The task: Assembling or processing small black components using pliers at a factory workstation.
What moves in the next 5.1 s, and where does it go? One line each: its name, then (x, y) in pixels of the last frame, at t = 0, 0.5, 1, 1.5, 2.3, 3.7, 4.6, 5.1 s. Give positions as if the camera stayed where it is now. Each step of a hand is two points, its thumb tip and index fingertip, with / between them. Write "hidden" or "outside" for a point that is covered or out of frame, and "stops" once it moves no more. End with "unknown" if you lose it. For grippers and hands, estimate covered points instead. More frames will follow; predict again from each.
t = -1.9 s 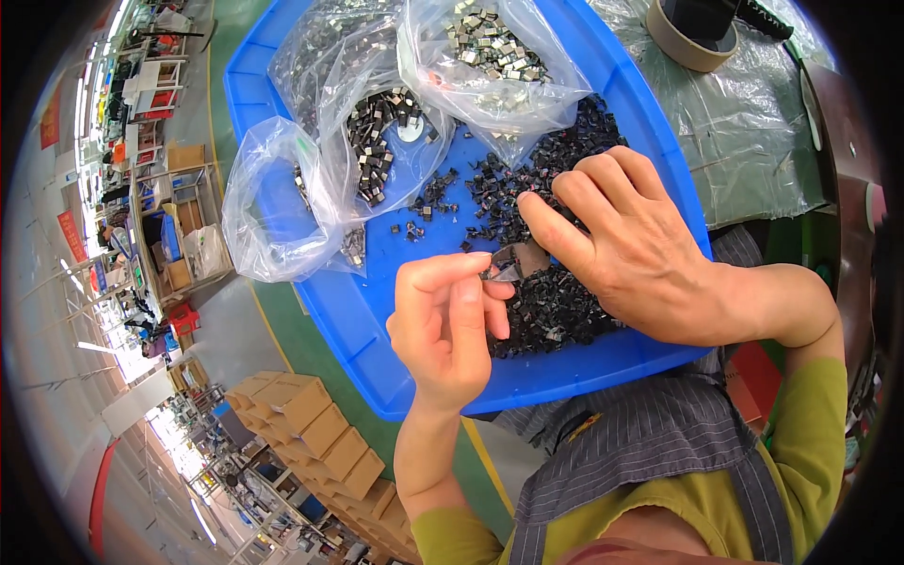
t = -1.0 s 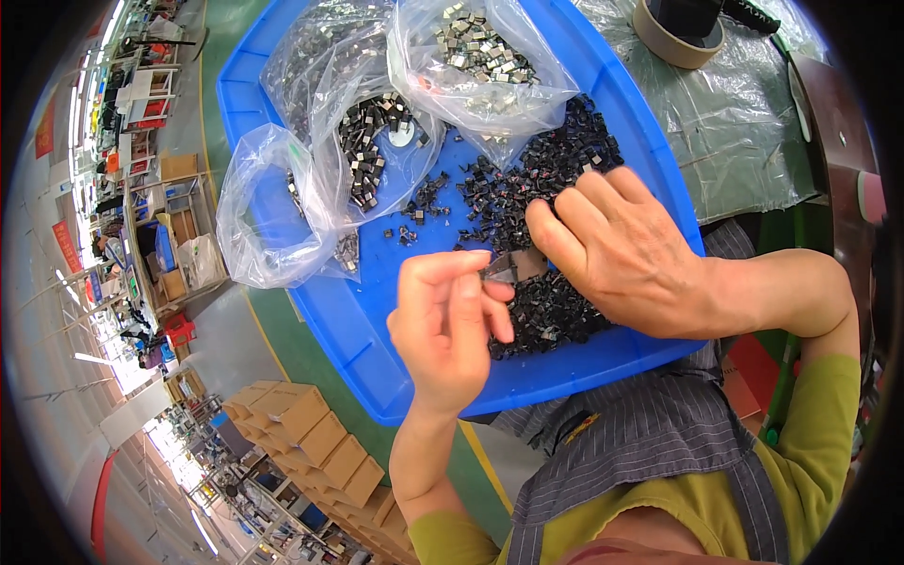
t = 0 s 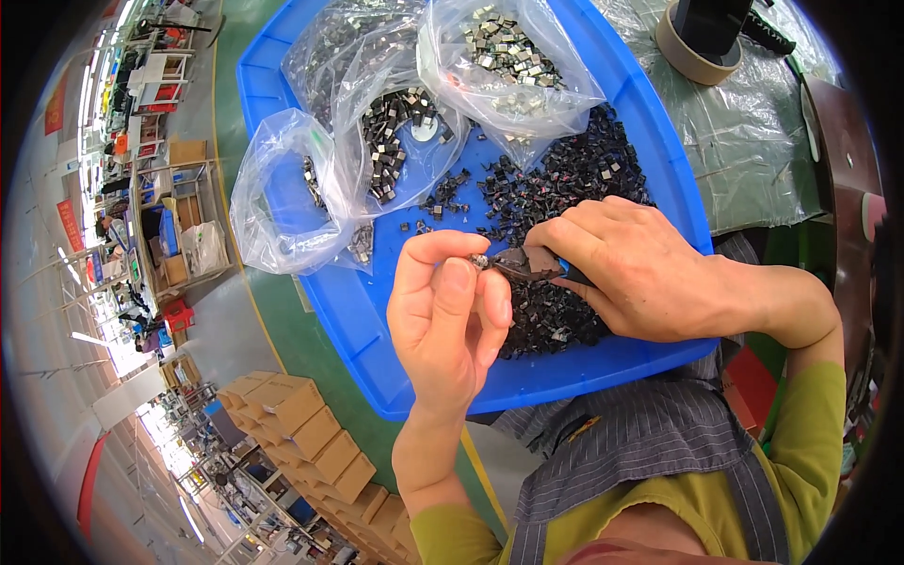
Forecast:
small cutting pliers: (538, 264) (541, 250) (547, 251) (548, 251) (545, 255) (556, 279) (561, 264) (545, 267)
small black and silver component: (479, 261) (493, 259) (489, 255) (504, 259) (502, 256) (514, 275) (512, 270) (511, 267)
left hand: (438, 266)/(463, 243) (484, 268)/(483, 235) (484, 267)/(479, 234) (505, 274)/(491, 238) (498, 271)/(490, 234) (504, 276)/(487, 205) (516, 263)/(500, 242) (488, 251)/(514, 229)
right hand: (567, 272)/(561, 247) (566, 274)/(557, 241) (592, 250)/(561, 222) (590, 248)/(573, 227) (571, 272)/(572, 247) (568, 325)/(572, 292) (566, 309)/(569, 282) (561, 290)/(571, 258)

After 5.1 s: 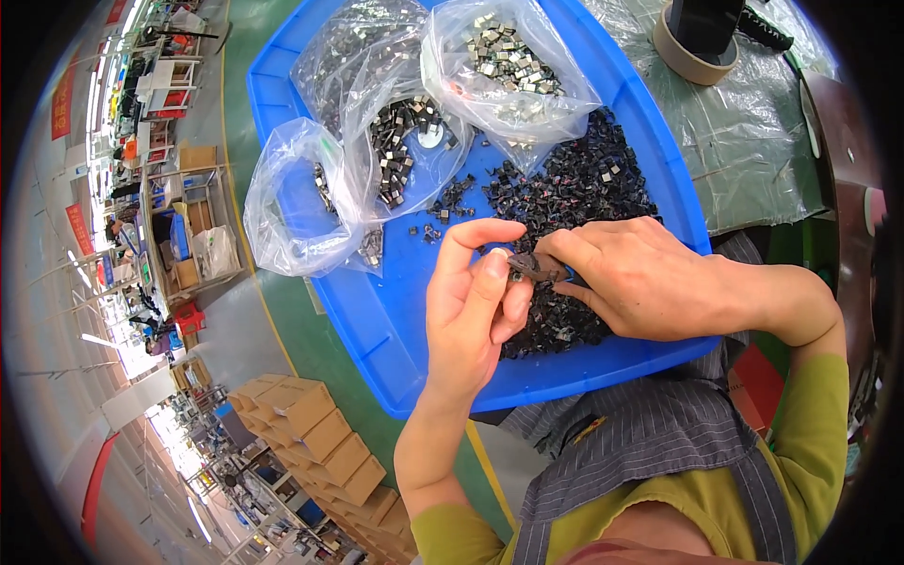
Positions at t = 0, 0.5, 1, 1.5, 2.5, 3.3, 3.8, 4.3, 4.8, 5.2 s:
small cutting pliers: (547, 268) (553, 261) (550, 267) (547, 270) (539, 264) (541, 264) (542, 265) (539, 264) (527, 260) (537, 275)
small black and silver component: (513, 268) (513, 272) (505, 273) (508, 273) (500, 268) (501, 269) (507, 267) (503, 264) (489, 259) (477, 266)
left hand: (491, 253)/(516, 232) (491, 264)/(488, 226) (485, 263)/(486, 226) (490, 260)/(487, 229) (483, 253)/(485, 233) (486, 262)/(483, 237) (490, 259)/(487, 235) (485, 259)/(481, 237) (465, 244)/(464, 224) (447, 255)/(449, 229)
right hand: (562, 290)/(572, 259) (569, 291)/(573, 259) (596, 255)/(559, 226) (592, 260)/(573, 235) (589, 254)/(559, 222) (590, 250)/(555, 216) (586, 258)/(574, 229) (584, 259)/(561, 226) (573, 252)/(574, 235) (573, 267)/(566, 250)

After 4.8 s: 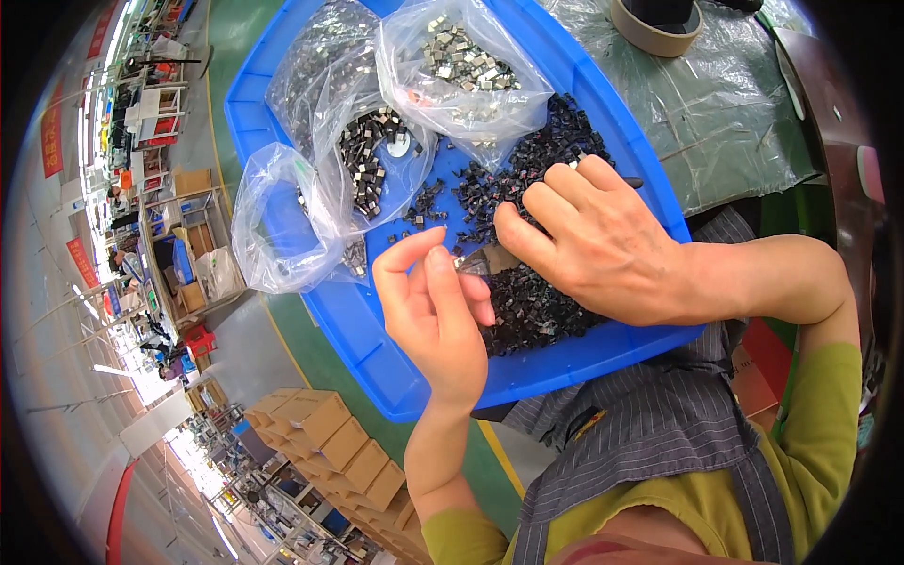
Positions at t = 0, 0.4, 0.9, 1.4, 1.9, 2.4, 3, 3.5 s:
small cutting pliers: (497, 258) (510, 273) (518, 258) (526, 255) (528, 261) (533, 242) (524, 226) hidden
small black and silver component: (458, 261) (444, 269) (432, 248) (442, 250) hidden hidden hidden hidden
left hand: (433, 249)/(431, 229) (413, 261)/(415, 236) (415, 254)/(417, 229) (435, 268)/(406, 247) (272, 259)/(267, 262) (400, 261)/(383, 242) (445, 278)/(436, 262) (462, 396)/(431, 394)
right hand: (544, 246)/(542, 229) (546, 261)/(536, 245) (554, 252)/(534, 236) (558, 253)/(531, 234) (556, 270)/(529, 250) (567, 247)/(522, 227) (563, 224)/(511, 213) (547, 210)/(527, 172)

